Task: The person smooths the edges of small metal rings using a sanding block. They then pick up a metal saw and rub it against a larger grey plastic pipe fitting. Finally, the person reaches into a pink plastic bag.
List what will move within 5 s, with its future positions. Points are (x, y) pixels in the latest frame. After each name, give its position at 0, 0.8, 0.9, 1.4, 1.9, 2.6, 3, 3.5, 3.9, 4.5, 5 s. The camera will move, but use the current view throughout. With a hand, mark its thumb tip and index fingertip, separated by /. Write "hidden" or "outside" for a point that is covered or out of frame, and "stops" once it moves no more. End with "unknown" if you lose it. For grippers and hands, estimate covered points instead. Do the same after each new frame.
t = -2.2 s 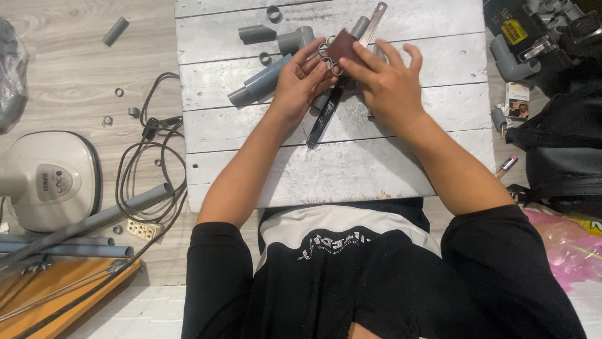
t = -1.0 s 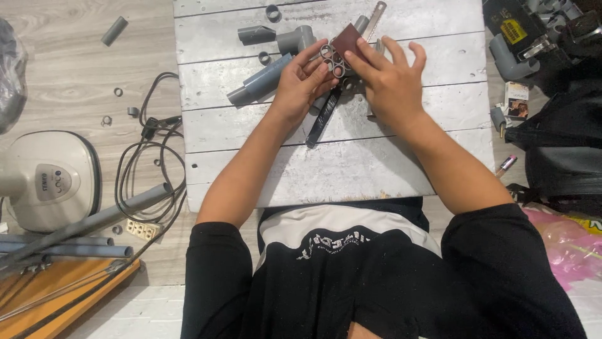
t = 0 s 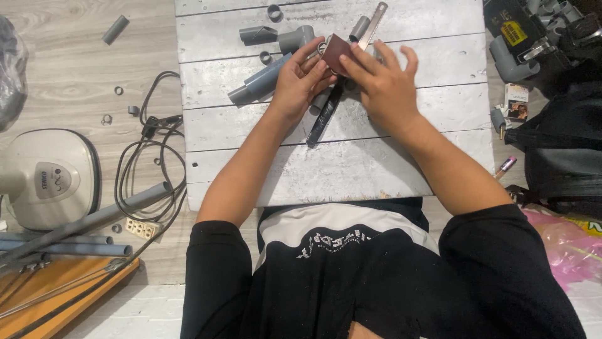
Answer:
right hand: (364, 80)/(342, 57) (360, 70)/(350, 47) (363, 70)/(353, 45) (346, 77)/(339, 57) (351, 72)/(344, 53) (356, 76)/(340, 54) (347, 82)/(334, 58) (353, 71)/(341, 50) (348, 78)/(336, 57) (354, 69)/(341, 51) (351, 75)/(337, 57)

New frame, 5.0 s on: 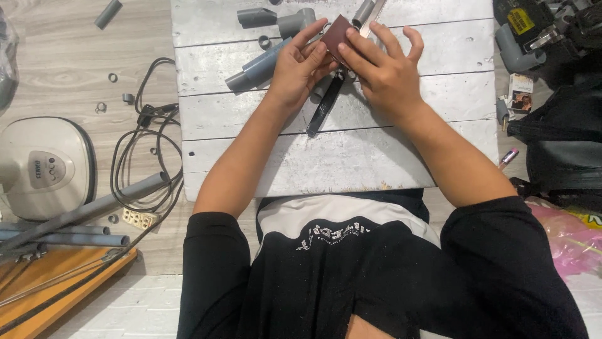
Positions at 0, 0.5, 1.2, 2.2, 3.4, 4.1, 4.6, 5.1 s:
reddish-brown sandpaper piece: (340, 39) (350, 29) (346, 33) (347, 32) (334, 47) (335, 44) (333, 44) (329, 46)
cluster of small grey rings: (331, 43) (336, 45) (335, 46) (333, 47) (324, 44) (326, 53) (326, 52) (318, 38)
left hand: (325, 49)/(325, 22) (325, 48)/(326, 24) (326, 48)/(327, 24) (325, 51)/(327, 26) (325, 56)/(331, 22) (336, 64)/(332, 32) (340, 67)/(337, 38) (327, 56)/(324, 23)
right hand: (353, 64)/(339, 44) (368, 55)/(349, 34) (372, 60)/(347, 40) (363, 55)/(349, 39) (342, 75)/(335, 52) (338, 77)/(335, 50) (337, 79)/(334, 49) (335, 82)/(331, 53)

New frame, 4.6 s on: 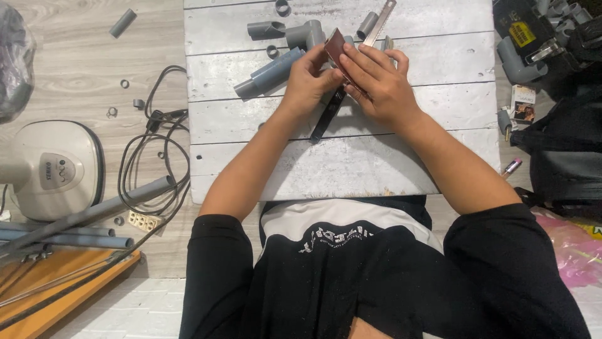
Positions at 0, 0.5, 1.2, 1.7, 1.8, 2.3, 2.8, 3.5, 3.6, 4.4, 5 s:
cluster of small grey rings: (331, 60) (324, 47) (325, 47) (323, 45) (327, 54) (332, 59) (326, 46) (328, 54) (321, 42) (325, 49) (323, 44)
left hand: (345, 75)/(343, 47) (332, 64)/(330, 34) (333, 62)/(330, 33) (329, 60)/(330, 33) (336, 67)/(340, 45) (343, 71)/(343, 48) (337, 65)/(329, 34) (337, 67)/(335, 43) (327, 56)/(327, 33) (332, 62)/(327, 38) (329, 58)/(327, 37)

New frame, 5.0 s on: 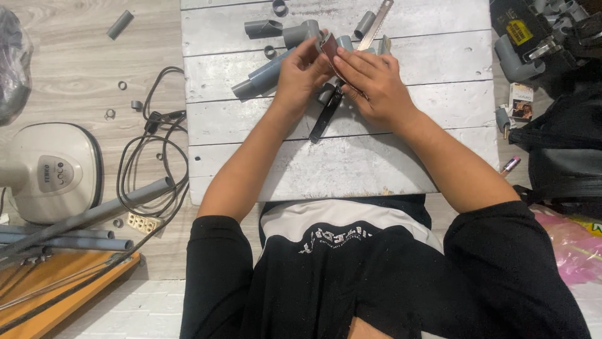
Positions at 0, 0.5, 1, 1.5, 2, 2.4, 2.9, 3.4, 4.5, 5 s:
cluster of small grey rings: (323, 44) (327, 55) (324, 48) (324, 50) (326, 53) (326, 53) (323, 47) (321, 43) (328, 56) (328, 58)
left hand: (328, 58)/(326, 36) (337, 66)/(338, 47) (328, 58)/(323, 40) (329, 60)/(327, 41) (332, 62)/(336, 44) (331, 63)/(336, 44) (324, 56)/(322, 39) (324, 56)/(325, 34) (340, 68)/(339, 45) (341, 71)/(343, 55)

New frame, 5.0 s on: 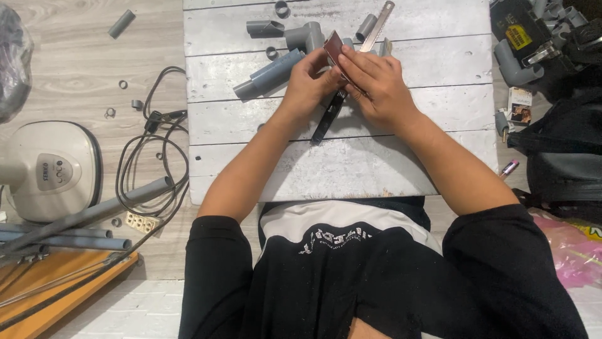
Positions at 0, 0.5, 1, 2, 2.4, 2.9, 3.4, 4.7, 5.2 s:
cluster of small grey rings: (329, 58) (329, 57) (327, 56) (326, 51) stops
left hand: (342, 71)/(343, 55) (337, 67)/(337, 46) (337, 66)/(336, 46) (330, 59)/(329, 41) stops

